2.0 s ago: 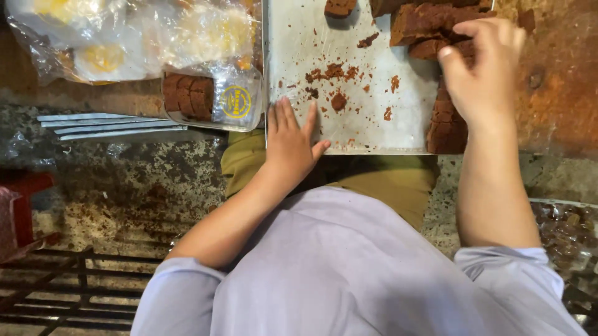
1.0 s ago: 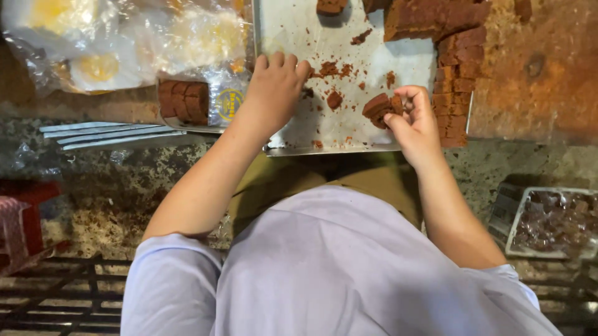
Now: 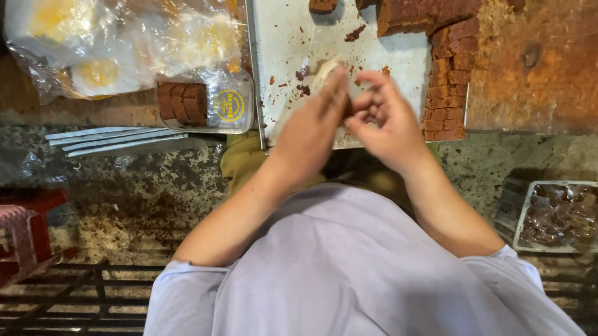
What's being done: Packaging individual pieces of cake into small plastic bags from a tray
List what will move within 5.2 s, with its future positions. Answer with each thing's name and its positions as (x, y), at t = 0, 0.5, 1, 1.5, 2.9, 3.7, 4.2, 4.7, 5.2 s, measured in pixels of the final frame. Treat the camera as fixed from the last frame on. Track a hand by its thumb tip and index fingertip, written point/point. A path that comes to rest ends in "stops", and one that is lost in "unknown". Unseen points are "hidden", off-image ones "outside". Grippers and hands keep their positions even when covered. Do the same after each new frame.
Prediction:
chocolate roll cake slice: hidden hidden hidden (355, 112) (335, 122) (326, 108) (328, 90) hidden hidden
chocolate roll cake slice: hidden hidden hidden (378, 80) (384, 66) stops
small clear plastic bag: hidden (229, 97) (232, 100) (229, 100) (230, 102) (297, 85) (326, 79) (460, 66) hidden
left hand: (340, 118)/(348, 81) (243, 124)/(250, 112) (229, 125)/(239, 117) (249, 124)/(255, 118) (254, 117)/(250, 112) (309, 121)/(316, 86) (340, 129)/(349, 108) (365, 107)/(367, 102) (333, 112)/(336, 102)
right hand: (348, 117)/(350, 79) (500, 57)/(562, 14) (417, 93)/(432, 68) (372, 95)/(397, 57) (340, 116)/(350, 104) (327, 124)/(334, 116) (341, 123)/(356, 110) (457, 69)/(469, 37) (382, 74)/(394, 52)

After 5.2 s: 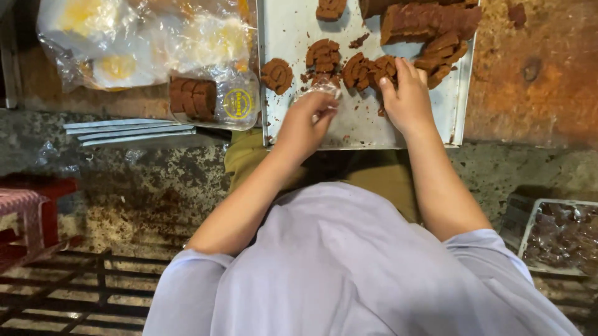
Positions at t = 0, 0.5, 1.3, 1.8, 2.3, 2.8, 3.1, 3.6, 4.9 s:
chocolate roll cake slice: (384, 71) (384, 106) (375, 106) (368, 106) hidden hidden hidden hidden hidden
chocolate roll cake slice: (357, 72) (357, 72) (357, 72) (357, 72) (356, 79) (334, 118) hidden hidden hidden
small clear plastic bag: (320, 96) (305, 139) (327, 96) (368, 106) hidden hidden hidden hidden hidden
small clear plastic bag: hidden hidden hidden (234, 103) (232, 99) (310, 87) (338, 116) hidden hidden
left hand: (334, 115)/(337, 106) (314, 126)/(317, 115) (343, 132)/(355, 108) (288, 123)/(305, 117) (237, 116)/(244, 107) (317, 115)/(329, 85) (336, 134)/(353, 119) (242, 103)/(250, 101) (267, 121)/(260, 117)
right hand: (384, 82)/(396, 62) (397, 100)/(381, 92) (346, 142)/(345, 128) (385, 118)/(372, 101) (356, 84)/(368, 66) (333, 135)/(326, 106) (349, 103)/(346, 87) (319, 66)/(335, 43) (322, 102)/(335, 76)

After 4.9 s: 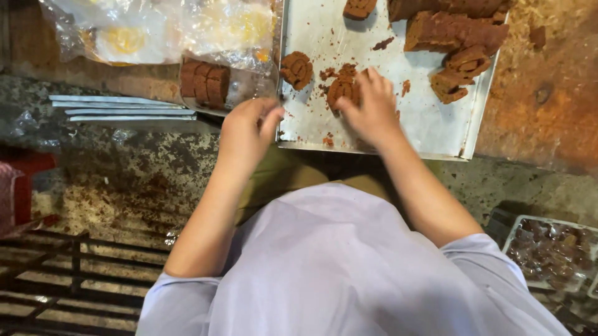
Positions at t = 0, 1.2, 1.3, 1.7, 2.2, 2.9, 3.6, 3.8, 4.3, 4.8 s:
chocolate roll cake slice: (343, 92) (328, 85) (323, 71) (302, 56) (317, 107) hidden hidden hidden hidden hidden
small clear plastic bag: (257, 96) (326, 74) (316, 67) (308, 58) (337, 107) outside hidden hidden hidden hidden
large plastic bag with orange trim: (161, 31) (161, 31) (161, 31) (161, 31) (161, 31) (161, 31) (177, 11) outside outside outside
left hand: (284, 114)/(276, 109) (336, 113)/(353, 84) (334, 112)/(350, 75) (335, 109)/(343, 79) (323, 111)/(319, 81) (171, 57)/(165, 39) outside/(71, 1) outside outside outside
right hand: (339, 101)/(355, 76) (349, 103)/(361, 86) (348, 95)/(353, 76) (318, 89)/(315, 46) (360, 107)/(354, 87) (400, 8)/outside (199, 13)/outside (204, 12)/outside (223, 2)/outside outside

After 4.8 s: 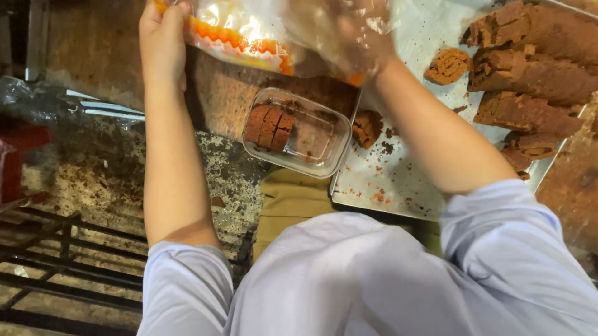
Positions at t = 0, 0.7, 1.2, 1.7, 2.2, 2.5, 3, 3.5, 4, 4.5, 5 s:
large plastic bag with orange trim: (266, 35) (328, 104) stops
stack of small bags with yellow logo: hidden (451, 214) (411, 247) (418, 241) (409, 221) (415, 226) (426, 244) (454, 238) (448, 245) outside (563, 165)
left hand: (184, 11)/(181, 9) (429, 235)/(479, 174) (410, 243)/(435, 235) (391, 219)/(420, 231) (395, 192)/(438, 195) (414, 224)/(446, 212) (412, 219)/(449, 237) (424, 248)/(444, 218) (425, 259)/(429, 246) (427, 224)/(441, 205) (399, 215)/(401, 213)
right hand: (352, 30)/(348, 10) (449, 208)/(448, 189) (444, 238)/(456, 199) (449, 234)/(448, 222) (411, 263)/(418, 256) (448, 275)/(452, 242) (454, 232)/(445, 214) (474, 225)/(476, 218) (481, 259)/(480, 210) (482, 223)/(499, 233) (548, 172)/(550, 181)

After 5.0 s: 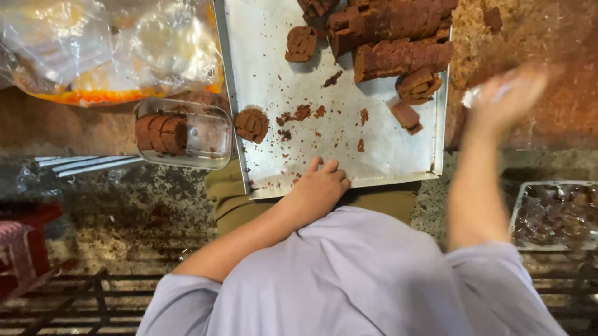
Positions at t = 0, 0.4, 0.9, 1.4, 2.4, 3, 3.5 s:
chocolate roll cake slice: (251, 124) (251, 124) (251, 124) (251, 124) hidden hidden (321, 161)
stack of small bags with yellow logo: (486, 93) (486, 96) (486, 99) (413, 102) (237, 108) (220, 125) (218, 129)
left hand: (334, 192)/(337, 190) (280, 175)/(274, 159) (293, 180)/(290, 163) (318, 182)/(325, 171) (207, 159)/(190, 153) (214, 142)/(217, 128) (206, 152)/(208, 121)
right hand: (476, 105)/(480, 113) (516, 89)/(522, 94) (503, 95)/(512, 95) (587, 101)/(587, 104) (196, 132)/(134, 112) (271, 135)/(261, 108) (318, 166)/(315, 145)

